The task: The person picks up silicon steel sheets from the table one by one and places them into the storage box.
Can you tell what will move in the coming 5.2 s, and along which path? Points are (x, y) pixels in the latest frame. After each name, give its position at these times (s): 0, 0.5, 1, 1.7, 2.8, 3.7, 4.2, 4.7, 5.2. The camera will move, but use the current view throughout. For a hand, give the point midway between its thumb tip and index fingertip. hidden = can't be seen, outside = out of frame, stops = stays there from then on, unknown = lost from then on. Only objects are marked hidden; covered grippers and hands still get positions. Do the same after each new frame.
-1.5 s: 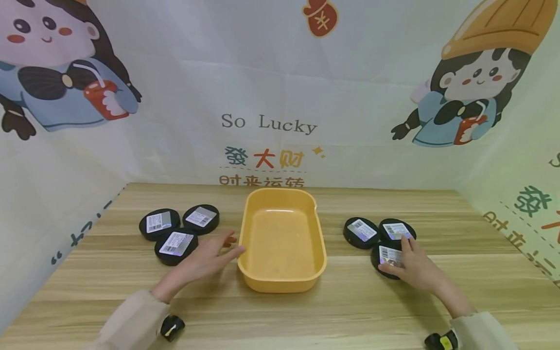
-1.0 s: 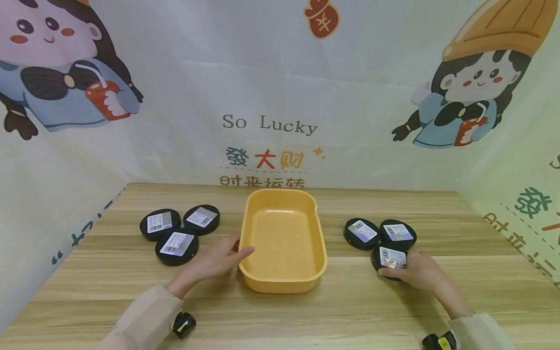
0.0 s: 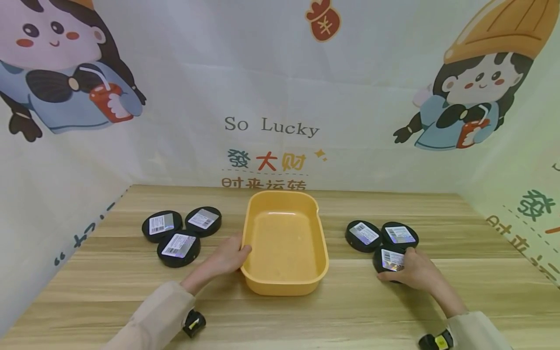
black round disc with label: (392, 262) (392, 262) (390, 245) (362, 234) (327, 219) (304, 216) (295, 215) (291, 219) (288, 225)
right hand: (378, 263) (381, 262) (377, 241) (351, 230) (320, 217) (298, 213) (290, 212) (286, 220) (283, 226)

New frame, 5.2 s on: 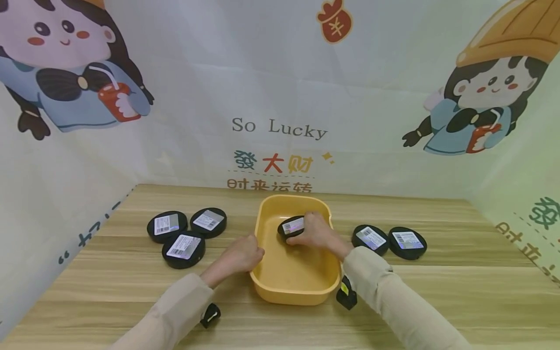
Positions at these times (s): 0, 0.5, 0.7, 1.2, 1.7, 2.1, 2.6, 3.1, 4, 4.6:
right hand: (288, 229) (290, 233) (290, 233) (289, 228) (295, 213) (311, 211) (330, 215) (350, 222) (381, 228) (393, 236)

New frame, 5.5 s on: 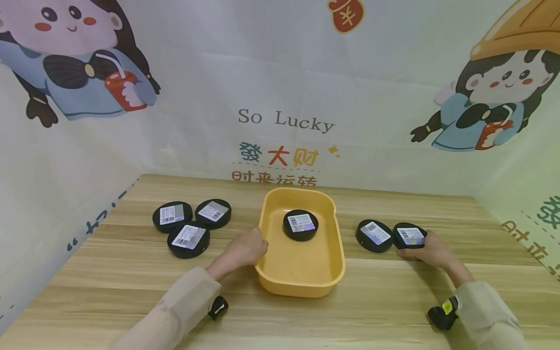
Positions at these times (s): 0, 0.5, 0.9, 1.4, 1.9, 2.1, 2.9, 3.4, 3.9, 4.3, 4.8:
black round disc with label: (410, 237) (409, 238) (409, 239) (411, 241) (414, 231) (411, 228) (393, 225) (382, 225) (373, 223) (361, 221) (342, 219)
right hand: (392, 241) (394, 238) (394, 243) (397, 244) (400, 233) (397, 229) (383, 223) (372, 223) (363, 220) (352, 218) (334, 217)

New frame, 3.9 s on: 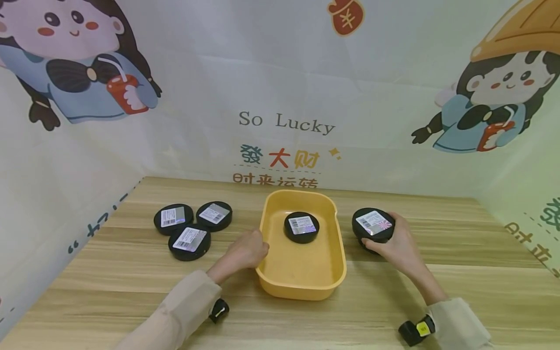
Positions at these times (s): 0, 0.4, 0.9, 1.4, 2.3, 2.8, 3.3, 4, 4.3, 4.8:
black round disc with label: (374, 225) (362, 223) (343, 221) (325, 223) (306, 229) (297, 235) (292, 240) (293, 239) (294, 236) (298, 228)
right hand: (364, 222) (353, 220) (335, 219) (318, 220) (301, 225) (293, 230) (289, 235) (289, 233) (291, 230) (295, 224)

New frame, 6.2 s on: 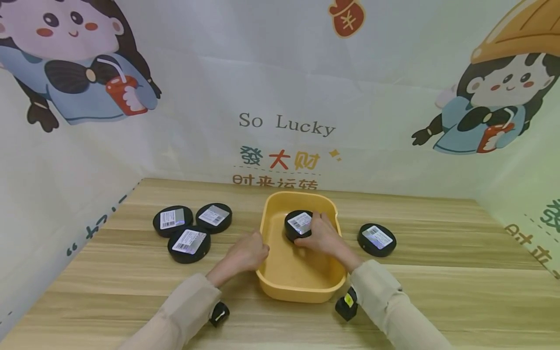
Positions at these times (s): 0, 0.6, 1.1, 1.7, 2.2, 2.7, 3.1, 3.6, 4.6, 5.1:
right hand: (295, 226) (296, 222) (297, 218) (313, 208) (337, 216) (363, 222) (370, 224) (369, 234) (363, 241) (363, 243)

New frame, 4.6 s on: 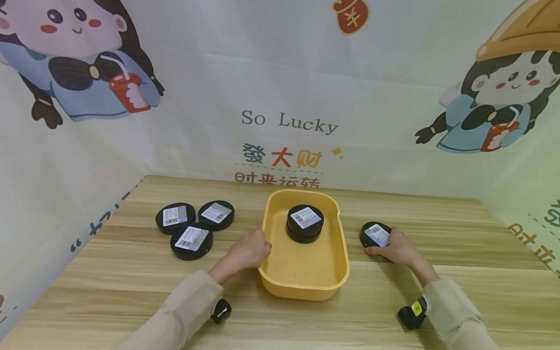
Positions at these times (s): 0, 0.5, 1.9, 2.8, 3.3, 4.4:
black round disc with label: (377, 236) (376, 238) (378, 225) (367, 218) (356, 216) (327, 211)
right hand: (365, 239) (365, 241) (369, 223) (358, 216) (346, 215) (321, 210)

